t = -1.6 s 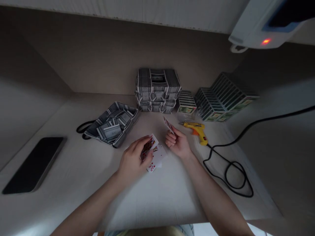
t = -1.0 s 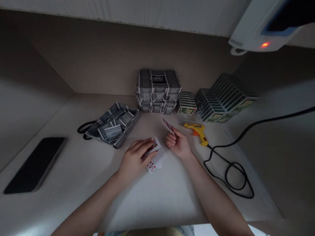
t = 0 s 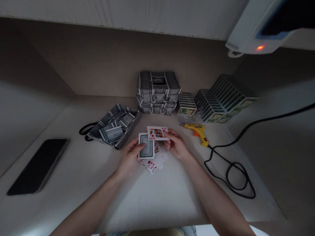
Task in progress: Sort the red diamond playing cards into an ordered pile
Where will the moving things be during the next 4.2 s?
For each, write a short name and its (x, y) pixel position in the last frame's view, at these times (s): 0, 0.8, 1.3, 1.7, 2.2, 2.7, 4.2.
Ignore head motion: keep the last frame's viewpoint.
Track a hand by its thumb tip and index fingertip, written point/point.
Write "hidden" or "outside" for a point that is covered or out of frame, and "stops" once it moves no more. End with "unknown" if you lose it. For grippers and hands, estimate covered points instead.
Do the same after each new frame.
king of diamonds playing card: (146, 146) (143, 144) (146, 144) (148, 143) (152, 140) (151, 138) (153, 143)
queen of diamonds playing card: (158, 133) (160, 134) (157, 143) (156, 142) (157, 138) (158, 135) (160, 140)
left hand: (146, 143)/(147, 139) (141, 140)/(141, 141) (146, 143)/(141, 138) (146, 145)/(147, 143) (144, 146)/(152, 140) (148, 141)/(149, 143) (148, 139)/(146, 145)
right hand: (166, 134)/(168, 135) (164, 134)/(166, 134) (156, 141)/(157, 137) (165, 135)/(160, 140) (159, 141)/(159, 135) (155, 141)/(158, 136) (157, 141)/(155, 143)

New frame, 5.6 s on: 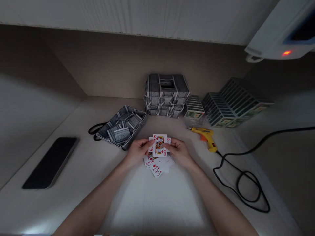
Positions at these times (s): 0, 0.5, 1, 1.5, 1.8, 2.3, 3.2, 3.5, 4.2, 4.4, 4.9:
left hand: (155, 142)/(152, 150) (155, 144)/(158, 143) (158, 144)/(158, 144) (158, 143)/(156, 148) (157, 141)/(155, 149) (162, 147)/(154, 154) (160, 148)/(160, 155) (159, 145)/(154, 151) (155, 144)/(151, 152) (155, 145)/(153, 151) (160, 150)/(156, 157)
right hand: (164, 145)/(162, 143) (165, 142)/(164, 143) (163, 145)/(162, 144) (163, 144)/(166, 148) (162, 145)/(164, 148) (166, 142)/(167, 145) (166, 146)/(167, 147) (165, 146)/(165, 147) (165, 143)/(164, 145) stops

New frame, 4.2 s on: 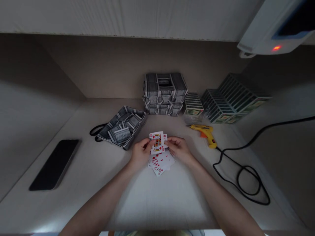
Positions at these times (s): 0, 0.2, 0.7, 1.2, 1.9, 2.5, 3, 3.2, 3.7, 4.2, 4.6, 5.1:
queen of diamonds playing card: (165, 139) (165, 138) (166, 137) (167, 138) hidden hidden (167, 140) (167, 140) (170, 145) (170, 146) (170, 145) hidden
left hand: (155, 142)/(151, 150) (155, 143)/(154, 149) (160, 148)/(157, 156) (157, 146)/(155, 152) (160, 149)/(162, 149) (157, 145)/(156, 152) (158, 141)/(157, 148) (157, 140)/(156, 146) (159, 142)/(158, 145) (159, 142)/(157, 146) (159, 142)/(156, 147) (156, 141)/(157, 143)
right hand: (165, 141)/(164, 143) (165, 141)/(164, 143) (166, 143)/(164, 143) (168, 142)/(167, 134) (168, 144)/(167, 137) (168, 141)/(164, 137) (167, 139)/(165, 139) (167, 138)/(163, 142) (164, 142)/(163, 141) (164, 141)/(164, 142) stops

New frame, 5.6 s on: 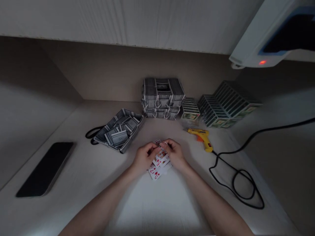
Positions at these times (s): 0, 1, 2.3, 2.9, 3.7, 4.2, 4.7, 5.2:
king of diamonds playing card: (161, 156) (164, 157) (159, 150) (159, 147) (159, 151) (161, 150) stops
queen of diamonds playing card: hidden hidden (166, 154) (168, 146) (167, 146) (168, 144) (166, 143) hidden
left hand: (160, 149)/(158, 153) (160, 149)/(156, 157) (156, 146)/(154, 149) (156, 145)/(153, 150) (158, 150)/(154, 155) (160, 148)/(155, 157) (158, 146)/(153, 156) (159, 149)/(156, 157)
right hand: (161, 144)/(161, 147) (163, 147)/(167, 150) (161, 146)/(162, 144) (163, 146)/(162, 146) (161, 147)/(162, 149) (162, 145)/(161, 147) (169, 139)/(163, 142) (166, 144)/(164, 145)

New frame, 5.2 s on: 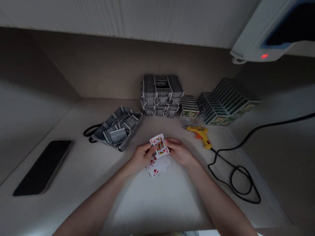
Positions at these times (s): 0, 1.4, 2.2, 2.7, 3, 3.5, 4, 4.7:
king of diamonds playing card: (159, 146) (157, 144) (157, 145) (156, 144) (155, 143) (155, 143) (155, 143) (153, 141)
queen of diamonds playing card: hidden (163, 141) (162, 144) (163, 143) (161, 141) (161, 141) (161, 140) (155, 135)
left hand: (158, 147)/(155, 155) (155, 144)/(151, 153) (155, 144)/(150, 153) (154, 143)/(149, 152) (153, 141)/(148, 150) (154, 141)/(150, 149) (154, 141)/(150, 149) (155, 144)/(149, 155)
right hand: (165, 141)/(163, 143) (166, 141)/(159, 152) (161, 144)/(163, 155) (165, 142)/(162, 158) (164, 143)/(157, 154) (162, 145)/(157, 153) (163, 143)/(159, 153) (160, 143)/(157, 144)

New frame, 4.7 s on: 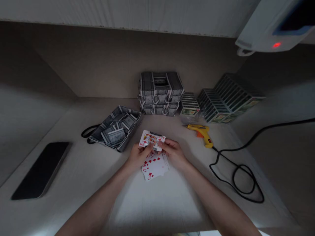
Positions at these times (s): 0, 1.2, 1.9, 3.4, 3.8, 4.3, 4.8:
king of diamonds playing card: (152, 141) (154, 142) (153, 145) (158, 149) stops
queen of diamonds playing card: (155, 135) (150, 139) hidden (154, 153) stops
left hand: (154, 144)/(149, 156) (155, 144)/(154, 142) (152, 144)/(150, 142) (154, 152)/(156, 146) (154, 148)/(155, 147) (154, 147)/(154, 148) (154, 148)/(153, 149)
right hand: (159, 143)/(156, 144) (160, 143)/(163, 148) (156, 147)/(156, 150) (160, 147)/(160, 153) (161, 146)/(161, 153) (161, 147)/(160, 151) (160, 146)/(160, 150)

